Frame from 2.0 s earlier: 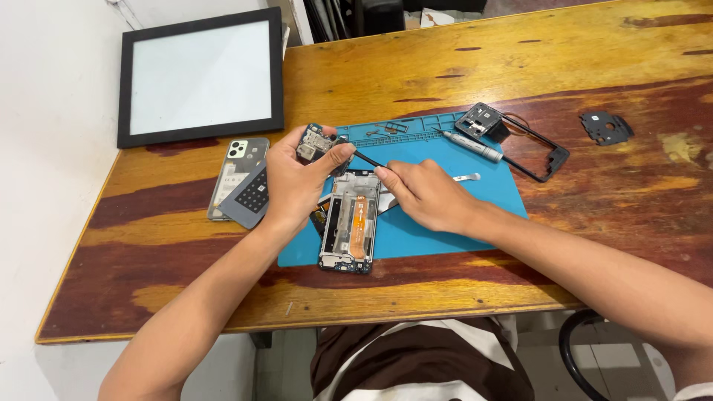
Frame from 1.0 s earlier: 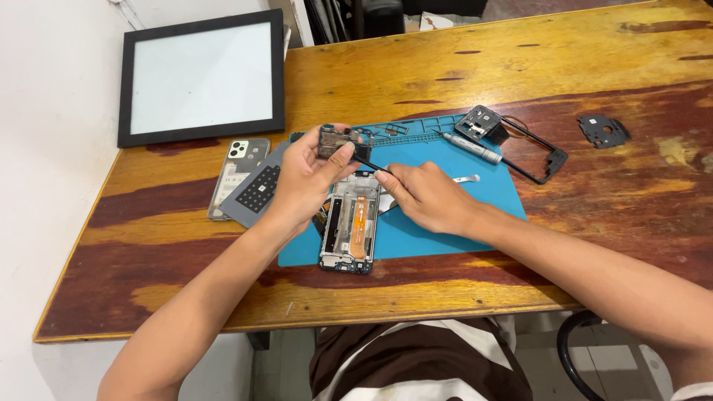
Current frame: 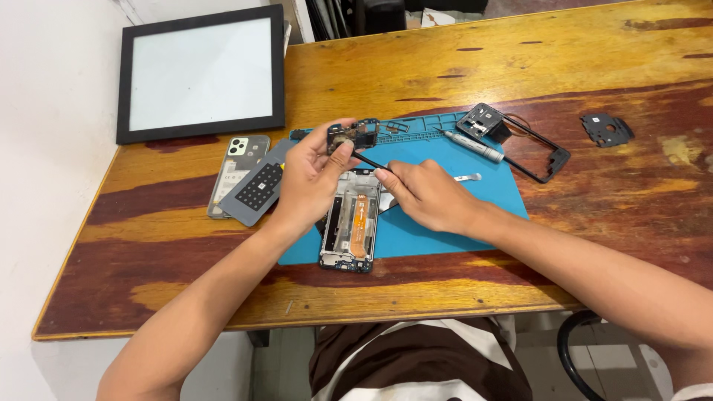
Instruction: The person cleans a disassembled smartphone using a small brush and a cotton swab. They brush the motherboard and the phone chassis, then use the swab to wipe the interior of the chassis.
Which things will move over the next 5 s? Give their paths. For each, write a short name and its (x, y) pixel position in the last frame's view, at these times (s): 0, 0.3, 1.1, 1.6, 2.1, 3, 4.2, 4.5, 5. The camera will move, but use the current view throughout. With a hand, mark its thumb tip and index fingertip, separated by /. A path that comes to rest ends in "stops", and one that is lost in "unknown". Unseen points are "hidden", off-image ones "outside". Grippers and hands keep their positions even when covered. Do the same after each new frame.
blue phone motherboard: (352, 135) (327, 138) (346, 140) (357, 152) (363, 160) (322, 151) (360, 171) (368, 176) (382, 174)
small black-handled brush: (375, 164) (375, 165) (374, 168) (374, 169) (376, 164) (437, 155) (490, 171) stops
larger square camera module: hidden hidden hidden hidden hidden (448, 196) (425, 158) (407, 157) (397, 165)
left hand: (352, 143)/(356, 119) (352, 146)/(334, 129) (349, 148)/(352, 132) (349, 145)/(366, 153) (350, 142)/(369, 154) (314, 128)/(364, 152) (324, 128)/(374, 164) (347, 139)/(379, 171) (363, 148)/(387, 162)
right hand: (378, 173)/(398, 192) (378, 172)/(397, 192) (377, 176)/(394, 191) (377, 175)/(393, 193) (380, 172)/(398, 192) (433, 153)/(451, 144) (436, 168)/(421, 158) (424, 162)/(415, 154) (405, 171)/(396, 160)

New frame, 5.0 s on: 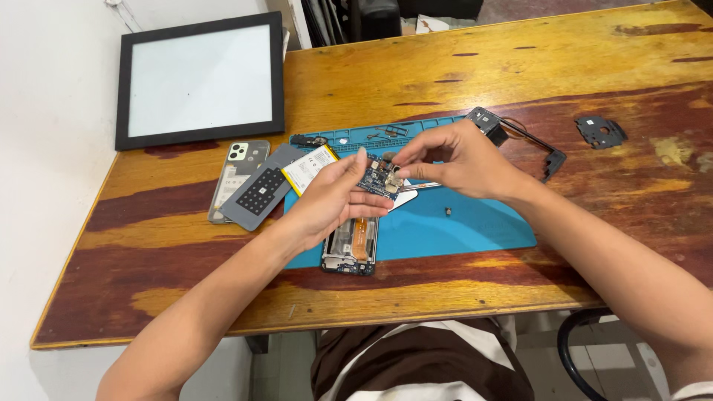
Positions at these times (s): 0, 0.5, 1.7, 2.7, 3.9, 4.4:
left hand: (361, 152)/(385, 166) (378, 177)/(390, 169) (382, 180)/(385, 162) (385, 183)/(385, 172) stops

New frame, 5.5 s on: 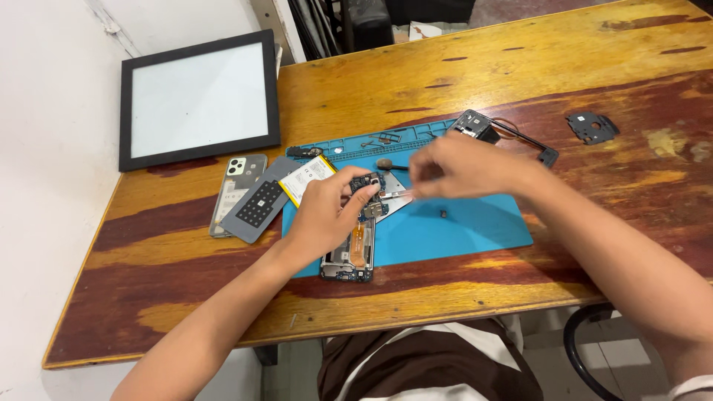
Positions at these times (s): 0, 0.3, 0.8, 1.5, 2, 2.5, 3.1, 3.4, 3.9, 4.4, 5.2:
blue phone motherboard: (370, 194) (372, 189) (374, 190) (380, 194) (380, 185) (378, 192) (378, 191) (377, 174) (370, 180) (370, 189) (370, 190)
larger square camera module: (372, 179) (374, 175) (376, 176) (378, 172) (380, 169) (386, 178) (388, 180) (386, 183) (383, 187) (380, 192) (380, 193)
tiny camera module: (442, 213) (444, 214) (445, 184) (389, 181) (388, 166) (389, 169) (386, 166) (386, 169) (384, 171) stops
left hand: (375, 189)/(374, 180) (378, 197)/(376, 175) (381, 199)/(376, 172) (381, 201)/(382, 171) (372, 186)/(377, 175) (373, 185)/(376, 181) (372, 188)/(376, 180) (367, 179)/(365, 174) (363, 177)/(371, 168) (371, 182)/(375, 175) (374, 184)/(376, 178)
right hand: (411, 202)/(421, 190) (452, 219)/(443, 208) (443, 207)/(431, 198) (397, 187)/(386, 178) (399, 169)/(392, 165) (399, 176)/(390, 167) (394, 169)/(384, 166) (391, 177)/(386, 165) (394, 177)/(387, 170) (388, 178)/(382, 164) (386, 179)/(383, 168)

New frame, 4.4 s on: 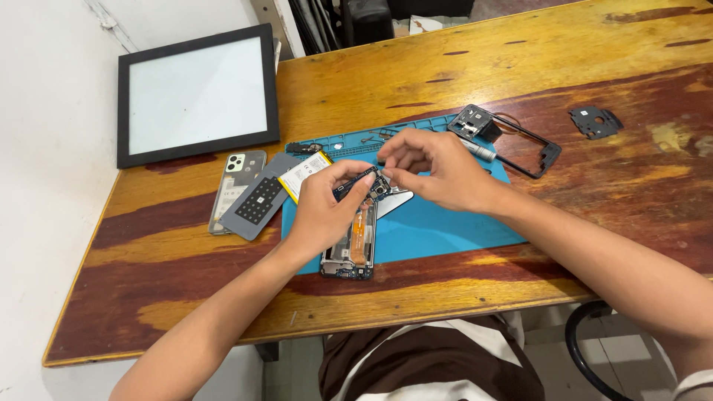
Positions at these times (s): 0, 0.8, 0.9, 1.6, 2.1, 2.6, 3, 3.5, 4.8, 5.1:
larger square camera module: (380, 189) (380, 191) (380, 191) (381, 191) (381, 191) (380, 194) (387, 192) (389, 188) hidden (367, 154)
left hand: (371, 179)/(375, 172) (374, 181)/(376, 175) (374, 180)/(376, 173) (372, 178)/(375, 176) (370, 177)/(375, 176) (369, 175)/(375, 177) (368, 178)/(376, 175) (375, 183)/(379, 171) (367, 178)/(367, 151) (356, 167)/(356, 156)
right hand: (388, 175)/(382, 161) (386, 176)/(383, 165) (386, 177)/(382, 163) (387, 186)/(379, 175) (382, 182)/(386, 188) (380, 182)/(382, 187) (382, 180)/(389, 186) (383, 175)/(385, 182) (383, 174)/(380, 176) (376, 198)/(385, 199)

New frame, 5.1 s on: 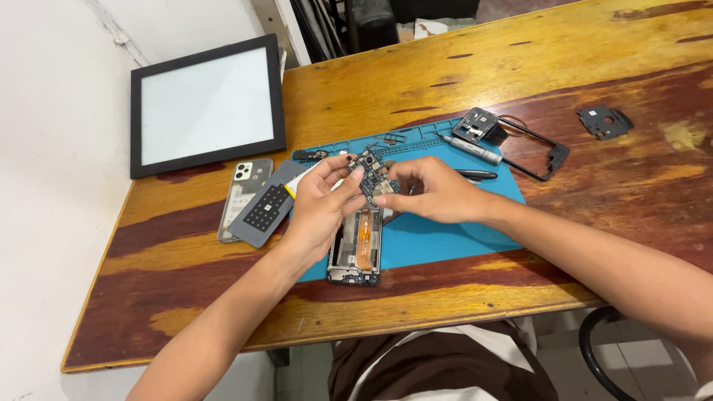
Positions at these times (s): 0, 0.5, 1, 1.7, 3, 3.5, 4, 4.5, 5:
blue phone motherboard: (373, 178) (375, 165) (377, 166) (384, 166) (372, 173) (368, 173) (376, 153) (367, 191) (373, 203)
larger square camera module: (370, 159) (368, 150) (370, 151) hidden (367, 160) (364, 156) (373, 137) (377, 163) (381, 188)
left hand: (359, 173)/(359, 161) (360, 172)/(346, 157) (360, 173)/(359, 167) (361, 190)/(365, 184) (350, 168)/(340, 162) (347, 166)/(341, 157) (343, 161)/(348, 163) (358, 171)/(362, 171) (372, 181)/(378, 177)
right hand: (380, 203)/(389, 204) (387, 177)/(391, 185) (387, 179)/(390, 188) (390, 177)/(393, 183) (381, 187)/(388, 198) (379, 188)/(384, 200) (389, 168)/(388, 180) (370, 210)/(377, 202) (385, 182)/(383, 177)

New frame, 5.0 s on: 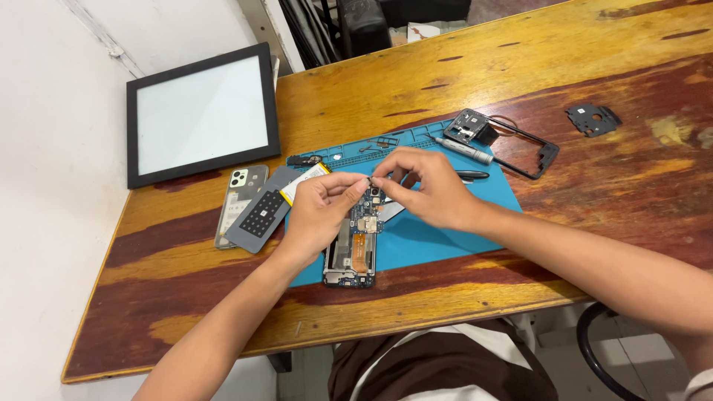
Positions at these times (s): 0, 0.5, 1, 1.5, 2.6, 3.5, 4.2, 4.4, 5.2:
larger square camera module: (374, 190) (377, 208) (379, 213) (379, 211) hidden hidden hidden hidden (377, 209)
left hand: (365, 184)/(371, 180) (368, 199)/(365, 184) (373, 202)/(371, 189) (373, 203)/(372, 189) (369, 200)/(373, 185) (364, 195)/(365, 184) (367, 201)/(370, 184) (367, 198)/(369, 183) (364, 196)/(373, 183)
right hand: (377, 185)/(375, 180) (380, 190)/(378, 190) (386, 195)/(380, 191) (381, 198)/(377, 195) (379, 198)/(378, 197) (378, 203)/(377, 202) (379, 202)/(378, 201) stops

